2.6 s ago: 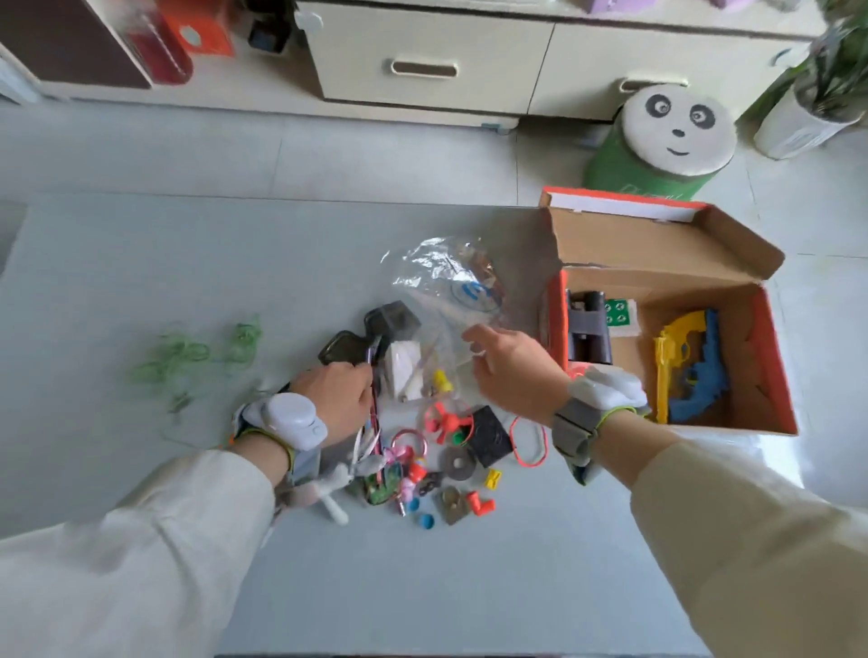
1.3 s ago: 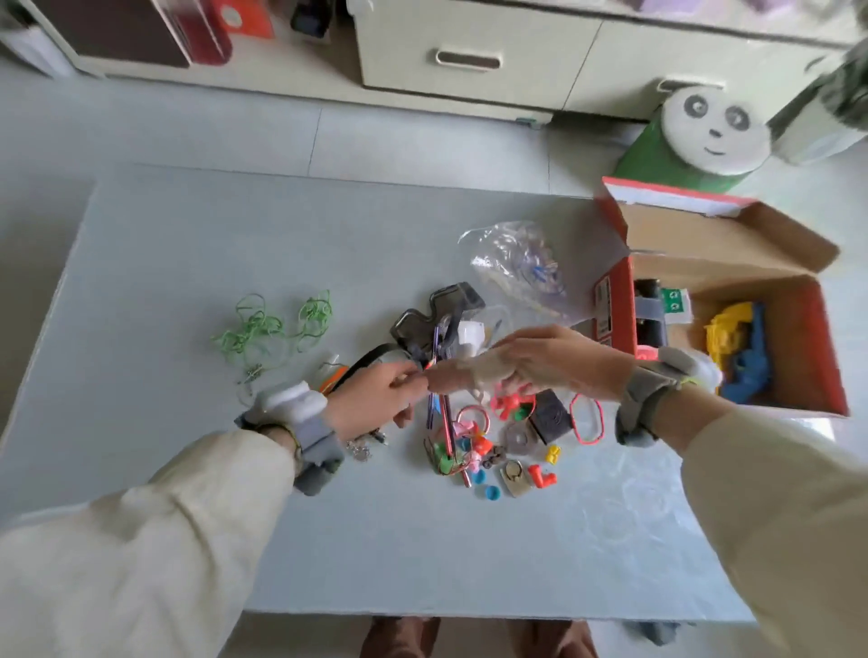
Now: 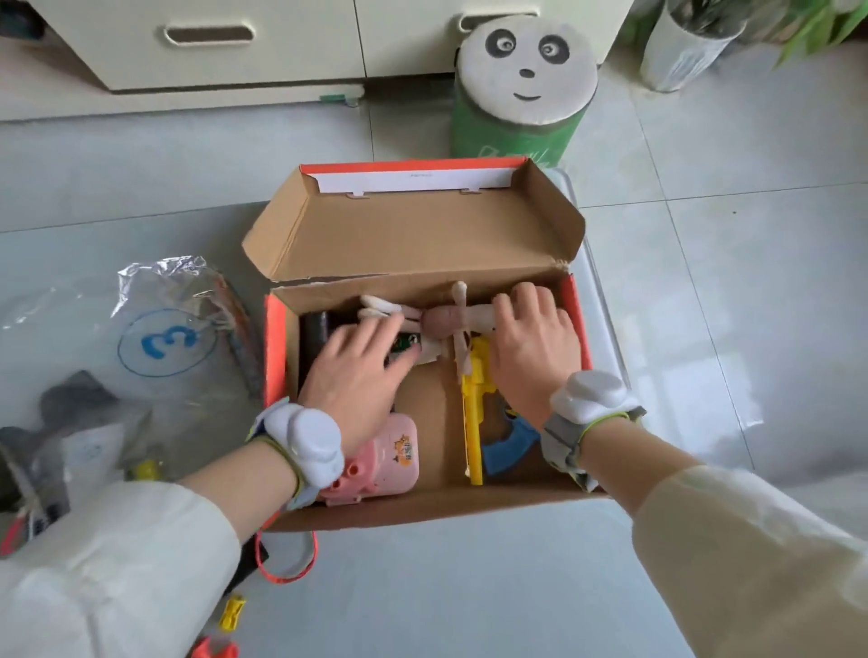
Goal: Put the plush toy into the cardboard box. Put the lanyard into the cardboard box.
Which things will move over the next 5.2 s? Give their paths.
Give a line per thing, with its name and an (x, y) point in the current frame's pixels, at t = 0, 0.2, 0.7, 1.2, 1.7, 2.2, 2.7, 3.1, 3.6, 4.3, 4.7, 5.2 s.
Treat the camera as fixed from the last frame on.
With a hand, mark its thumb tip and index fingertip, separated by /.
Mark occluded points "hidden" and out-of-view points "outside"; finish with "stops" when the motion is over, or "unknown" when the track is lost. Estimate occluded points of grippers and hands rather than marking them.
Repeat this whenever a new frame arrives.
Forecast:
left hand: (379, 384)/(406, 351) (419, 383)/(412, 362) (356, 396)/(373, 366) outside outside outside outside outside unknown
right hand: (509, 341)/(507, 322) (507, 368)/(494, 352) (495, 389)/(484, 345) (154, 467)/(167, 432) (21, 580)/(50, 532) outside outside outside unknown

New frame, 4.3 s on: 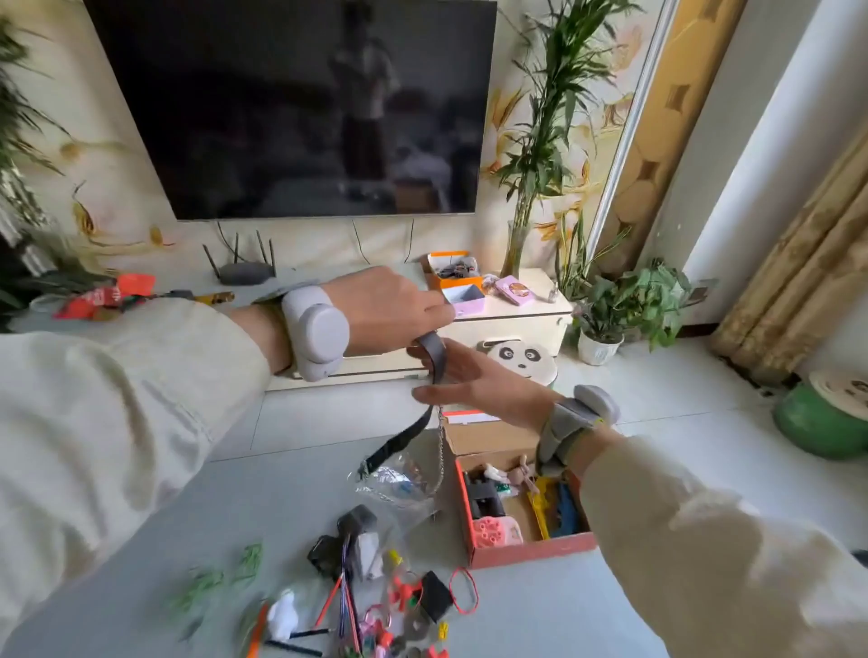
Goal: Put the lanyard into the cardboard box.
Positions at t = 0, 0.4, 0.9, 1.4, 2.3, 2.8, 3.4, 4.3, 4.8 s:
black lanyard with metal chain: (434, 364) (353, 306) (361, 370) (371, 322) (373, 329) (365, 368) (470, 416) (541, 487) (526, 508)
left hand: (423, 311)/(437, 310) (283, 271)/(274, 257) (352, 376)/(377, 332) (375, 295)/(345, 322) (374, 271)/(405, 314) (414, 327)/(393, 365) (479, 400)/(468, 430) (537, 491)/(533, 496) (516, 499)/(522, 508)
right hand: (413, 398)/(410, 356) (368, 320)/(376, 340) (316, 332)/(339, 351) (383, 287)/(392, 332) (407, 230)/(399, 258) (394, 250)/(427, 275) (505, 396)/(535, 421) (548, 493)/(545, 498) (525, 515)/(527, 519)

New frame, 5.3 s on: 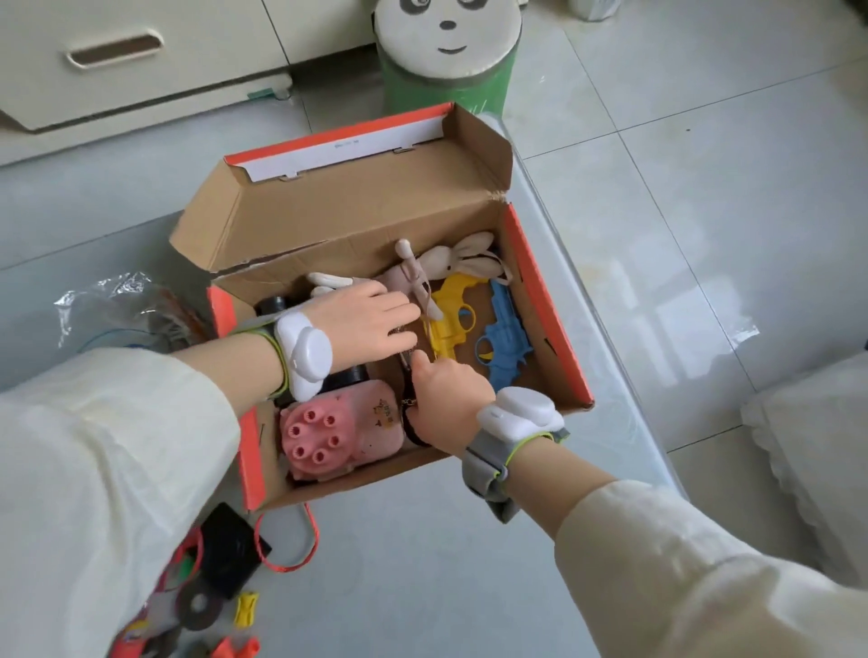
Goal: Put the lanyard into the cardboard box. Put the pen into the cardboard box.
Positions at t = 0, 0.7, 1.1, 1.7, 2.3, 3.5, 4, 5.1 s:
black lanyard with metal chain: (407, 380) (393, 361) stops
bunch of long pens and pencils: outside outside outside (16, 604) outside outside outside outside
left hand: (384, 320)/(385, 333) (243, 409)/(270, 399) outside (23, 595)/(26, 594) outside outside outside outside
right hand: (423, 381)/(426, 369) (358, 414)/(363, 395) (45, 597)/(77, 563) (22, 630)/(69, 590) outside outside outside outside

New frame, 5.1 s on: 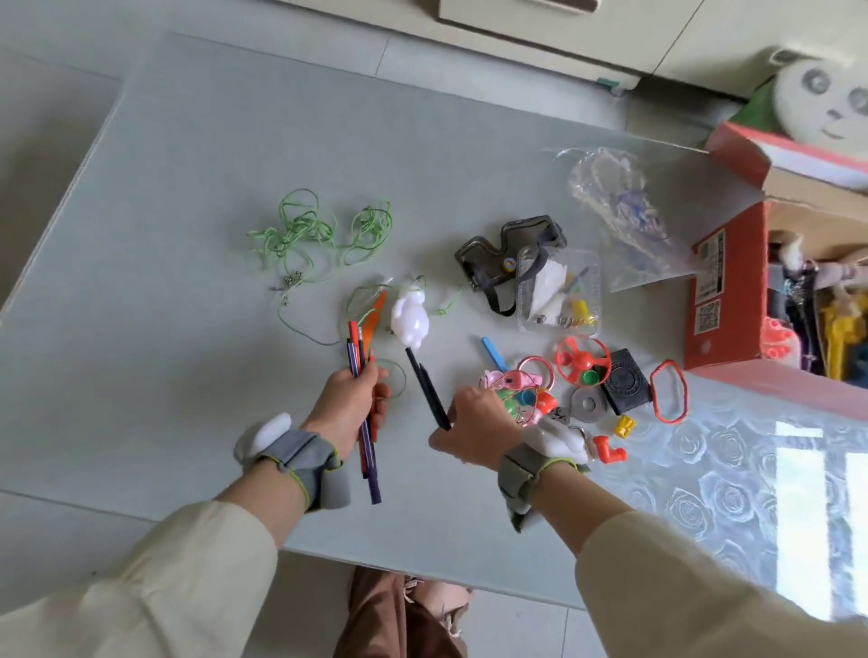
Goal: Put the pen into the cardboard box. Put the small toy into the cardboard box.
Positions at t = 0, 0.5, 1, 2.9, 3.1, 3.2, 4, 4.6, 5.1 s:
bunch of long pens and pencils: (365, 411) (417, 359) (500, 248) (797, 305) (798, 307) (809, 308) (800, 325) stops
pair of short dark pencils: (429, 389) (403, 303) (483, 196) hidden hidden hidden hidden hidden hidden
left hand: (374, 359)/(389, 375) (435, 285)/(435, 317) (536, 170)/(531, 201) (792, 354)/(751, 351) unknown
right hand: (439, 433)/(453, 428) (426, 371)/(448, 366) (553, 217)/(510, 259) (821, 345)/(823, 322) (820, 351)/(818, 327) (841, 356)/(825, 342) outside/(843, 342) (628, 324)/(613, 334) (418, 354)/(437, 335)

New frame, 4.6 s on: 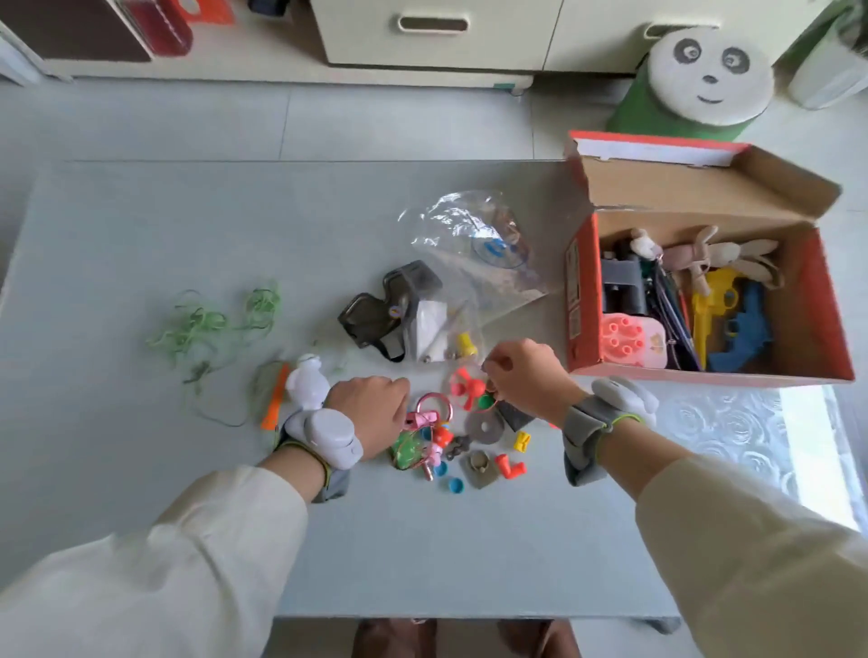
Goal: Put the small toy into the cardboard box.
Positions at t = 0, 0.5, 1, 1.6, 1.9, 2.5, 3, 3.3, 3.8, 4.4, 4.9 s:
orange pen-shaped tool: (275, 396) (288, 388) (302, 378) (268, 386) (342, 405) (352, 414) (357, 443) (388, 449) (511, 402) (725, 350) (717, 336)
light blue pen: hidden (396, 398) (389, 386) (364, 370) (353, 380) (349, 404) (359, 431) (386, 439) (525, 394) (720, 319) (708, 317)
left hand: (408, 388)/(404, 389) (288, 401)/(277, 400) (294, 384)/(281, 387) (276, 396)/(280, 384) (362, 359)/(363, 383) (338, 393)/(361, 413) (345, 421)/(363, 444) (385, 416)/(397, 437) (510, 389)/(513, 390) (669, 328)/(693, 339) (671, 346)/(662, 351)
right hand: (497, 360)/(491, 369) (331, 415)/(353, 390) (395, 394)/(399, 370) (370, 356)/(375, 343) (351, 359)/(369, 343) (432, 443)/(446, 431) (439, 433)/(439, 430) (404, 414)/(412, 440) (525, 372)/(525, 383) (727, 289)/(719, 298) (730, 305)/(712, 300)

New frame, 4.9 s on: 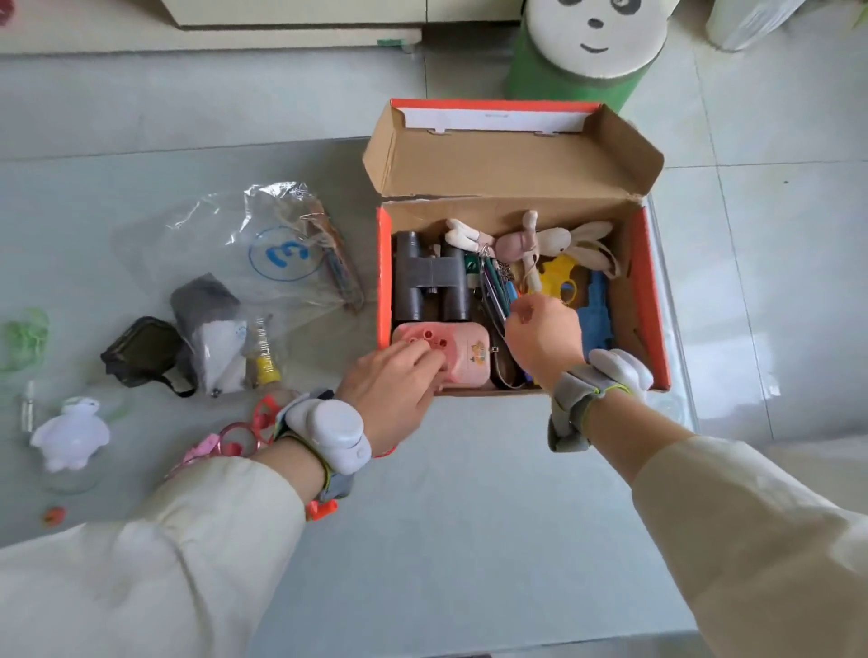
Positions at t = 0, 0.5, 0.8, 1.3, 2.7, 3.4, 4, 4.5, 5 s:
orange pen-shaped tool: (523, 342) (512, 327) (512, 327) hidden hidden hidden hidden hidden hidden
small blue cap: (257, 532) (257, 532) (257, 532) (257, 532) (197, 494) (180, 504) (150, 497) (190, 495) (231, 492)
small blue cap: hidden (229, 471) (229, 471) (229, 471) (229, 471) (229, 471) (200, 431) hidden hidden
small green cap: (288, 431) (288, 431) (288, 431) (288, 431) (288, 431) (288, 431) (288, 431) (289, 429) (221, 464)
left hand: (425, 373)/(428, 376) (187, 464)/(195, 448) (194, 542)/(199, 534) (203, 543)/(210, 533) (161, 483)/(175, 498) (178, 476)/(186, 490) (154, 468)/(158, 484) (181, 448)/(171, 478) (227, 436)/(241, 456)
right hand: (516, 310)/(509, 302) (306, 477)/(320, 467) (291, 509)/(327, 494) (235, 533)/(258, 510) (187, 503)/(196, 487) (219, 462)/(230, 453) (201, 438)/(198, 426) (277, 429)/(294, 416) (219, 446)/(236, 450)

